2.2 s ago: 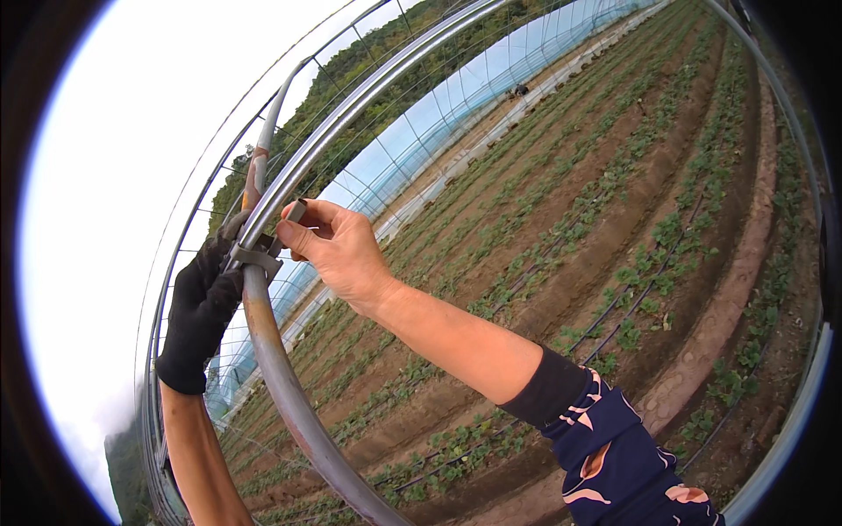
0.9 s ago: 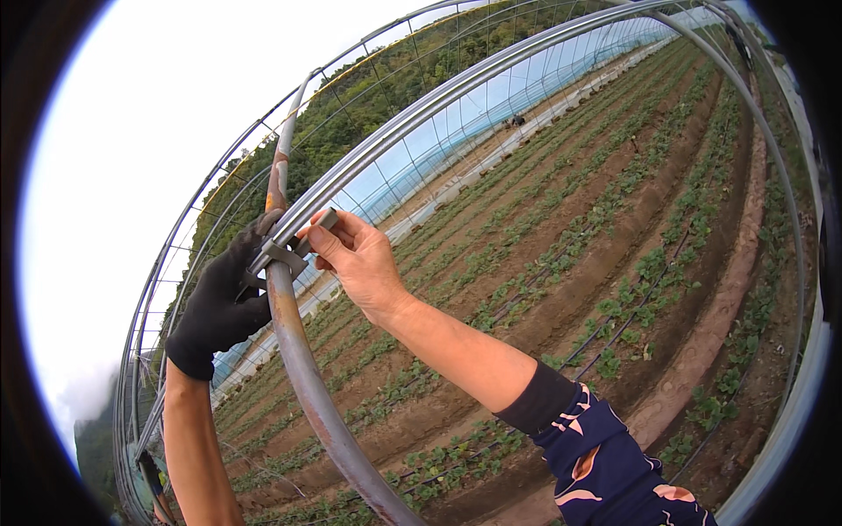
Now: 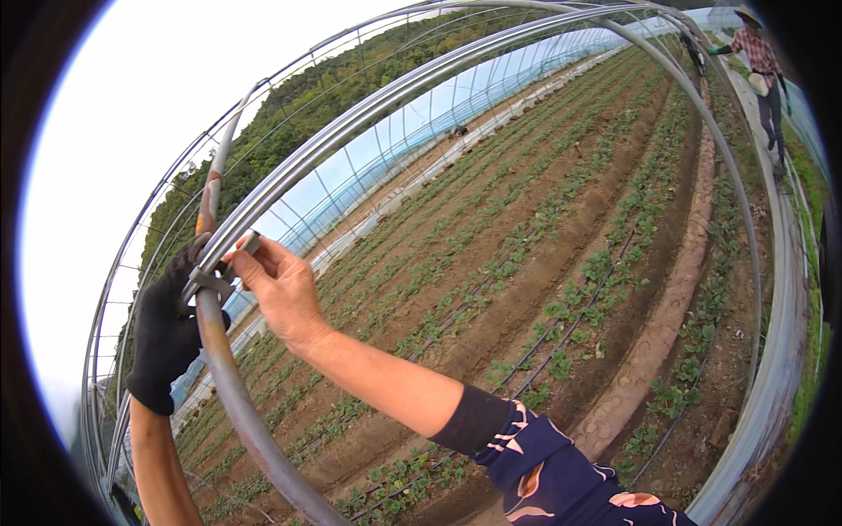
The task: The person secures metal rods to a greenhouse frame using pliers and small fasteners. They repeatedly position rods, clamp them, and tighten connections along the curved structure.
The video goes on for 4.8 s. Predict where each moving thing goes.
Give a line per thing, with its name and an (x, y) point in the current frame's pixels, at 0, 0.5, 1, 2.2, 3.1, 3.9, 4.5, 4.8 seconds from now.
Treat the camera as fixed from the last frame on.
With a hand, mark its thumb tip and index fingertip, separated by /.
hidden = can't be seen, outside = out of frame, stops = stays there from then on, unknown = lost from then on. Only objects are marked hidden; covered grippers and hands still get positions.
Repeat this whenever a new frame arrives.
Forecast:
small metal wedge: (245, 251) (226, 245) (226, 249) (245, 252) (244, 256) stops
long silver channel rail: (388, 96) (390, 88) (392, 80) (341, 123) (344, 122) (357, 113) (372, 104) (394, 95)
right hand: (232, 251)/(229, 246) (217, 243)/(223, 253) (215, 250)/(218, 255) (233, 255)/(238, 246) (229, 269)/(236, 249) (227, 272)/(231, 259) stops

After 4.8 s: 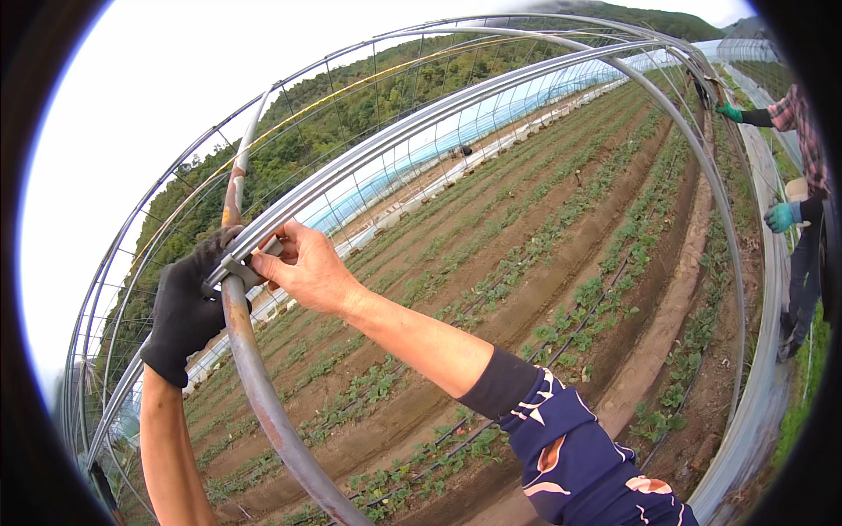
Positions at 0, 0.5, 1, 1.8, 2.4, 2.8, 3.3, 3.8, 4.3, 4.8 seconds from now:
pliers with green and black handles: hidden hidden hidden hidden hidden hidden outside outside outside (478, 485)
metal clamp bracket: (241, 271) (248, 270) (256, 261) (267, 256) (267, 256) (263, 255) (264, 251) (265, 246) stops
long silver channel rail: (421, 120) (406, 124) (380, 141) (399, 129) (413, 120) (389, 133) (396, 130) (402, 128) (409, 126) (413, 124)
loose dark work glove: hidden hidden hidden hidden hidden hidden outside outside outside (429, 508)
left hand: (240, 297)/(233, 239) (244, 285)/(246, 232) (251, 281)/(248, 226) (255, 274)/(254, 227) (261, 283)/(250, 230) (258, 278)/(252, 223) unknown
right hand: (250, 258)/(257, 252) (261, 232)/(244, 247) (262, 228)/(244, 233) (275, 212)/(254, 229) (281, 211)/(251, 234) (313, 191)/(280, 221) outside outside outside (530, 499)/(512, 479)

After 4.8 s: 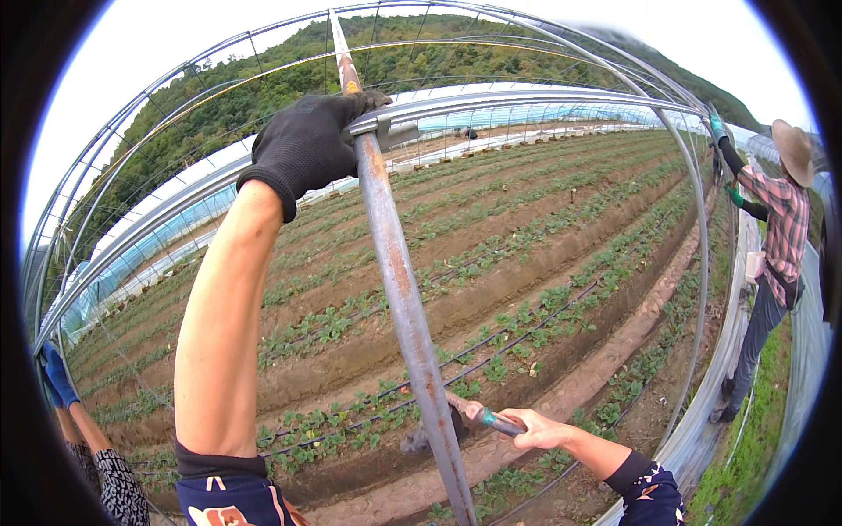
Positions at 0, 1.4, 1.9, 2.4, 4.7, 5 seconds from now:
pliers with green and black handles: (479, 414) outside outside outside (539, 315) (537, 217)
loose dark work glove: (432, 431) outside outside outside outside hidden
right hand: (509, 444)/(491, 424) outside outside outside (528, 366)/(516, 327) (509, 293)/(518, 219)

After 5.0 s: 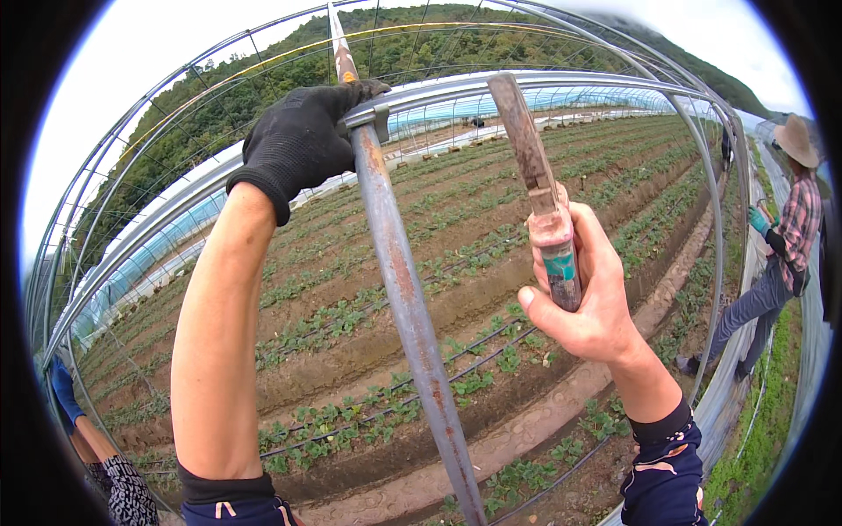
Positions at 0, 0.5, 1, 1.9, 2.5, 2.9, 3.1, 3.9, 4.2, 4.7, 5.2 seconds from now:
pliers with green and black handles: (547, 210) (410, 53) (386, 55) (432, 55) (448, 165) (474, 168) (439, 180) (440, 169) (490, 170) (529, 144) (395, 88)
metal clamp bracket: (379, 122) (396, 113) (377, 121) (386, 119) (396, 117) (391, 118) (376, 118) (384, 116) (384, 117) (395, 114) (376, 121)
long silver channel rail: (566, 79) (571, 72) (574, 68) (576, 63) (586, 68) (583, 66) (582, 64) (590, 65) (589, 62) (577, 67) (572, 62)
long silver channel rail: (147, 221) (128, 246) (120, 251) (112, 258) (118, 251) (120, 250) (116, 252) (112, 255) (108, 258) (116, 255) (124, 245)
left hand: (354, 139)/(365, 99) (372, 149)/(363, 71) (368, 161)/(356, 95) (366, 163)/(374, 111) (370, 160)/(373, 112) (367, 160)/(368, 110) (366, 163)/(365, 115) (365, 163)/(365, 111) (364, 162)/(366, 110) (381, 149)/(374, 111) (360, 161)/(362, 127)
right hand: (518, 290)/(526, 211) (406, 109)/(420, 66) (386, 111)/(396, 70) (429, 119)/(438, 68) (444, 228)/(436, 189) (442, 238)/(436, 200) (437, 249)/(428, 218) (439, 229)/(439, 201) (477, 232)/(481, 201) (488, 183)/(499, 151) (407, 125)/(408, 81)

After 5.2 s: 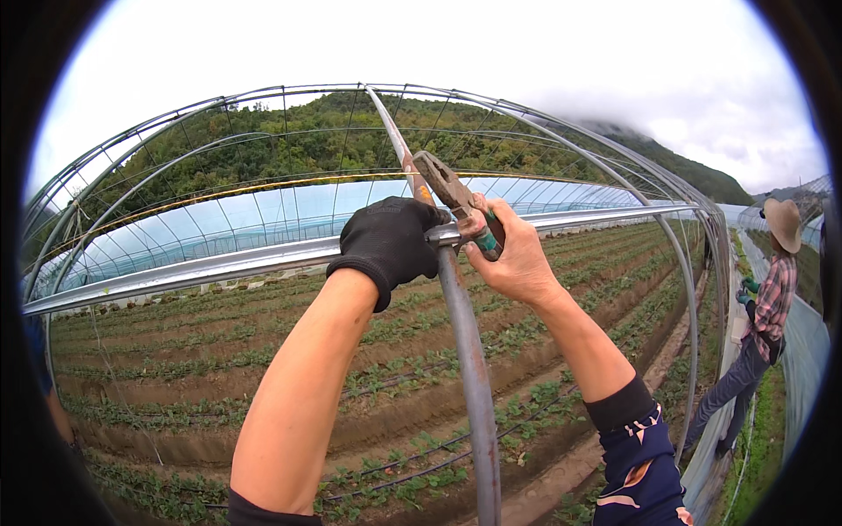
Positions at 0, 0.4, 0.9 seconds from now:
pliers with green and black handles: (466, 213) (451, 223) (438, 219)
long silver channel rail: (191, 270) (188, 267) (169, 275)
left hand: (428, 268)/(430, 238) (443, 261)/(431, 230) (432, 260)/(419, 226)

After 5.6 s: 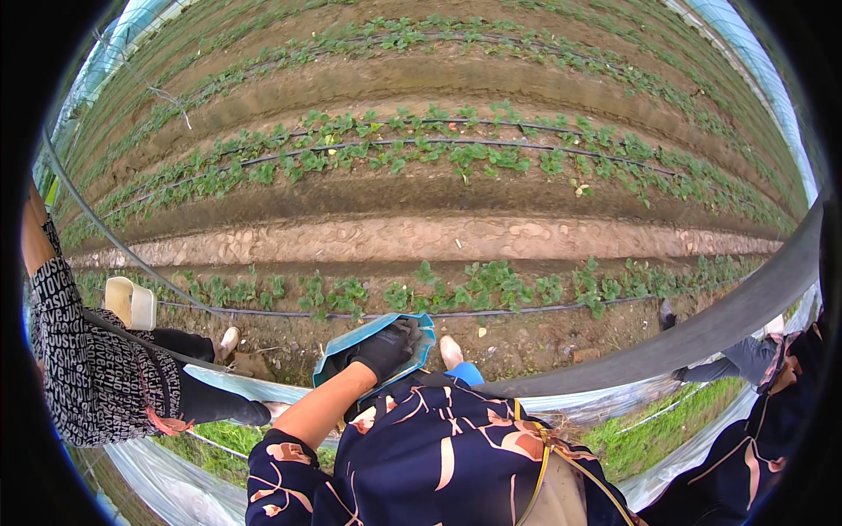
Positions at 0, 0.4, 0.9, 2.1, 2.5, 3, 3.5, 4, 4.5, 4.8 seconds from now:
left hand: (414, 348)/(414, 334) (406, 345)/(414, 330) (398, 345)/(395, 326) unknown

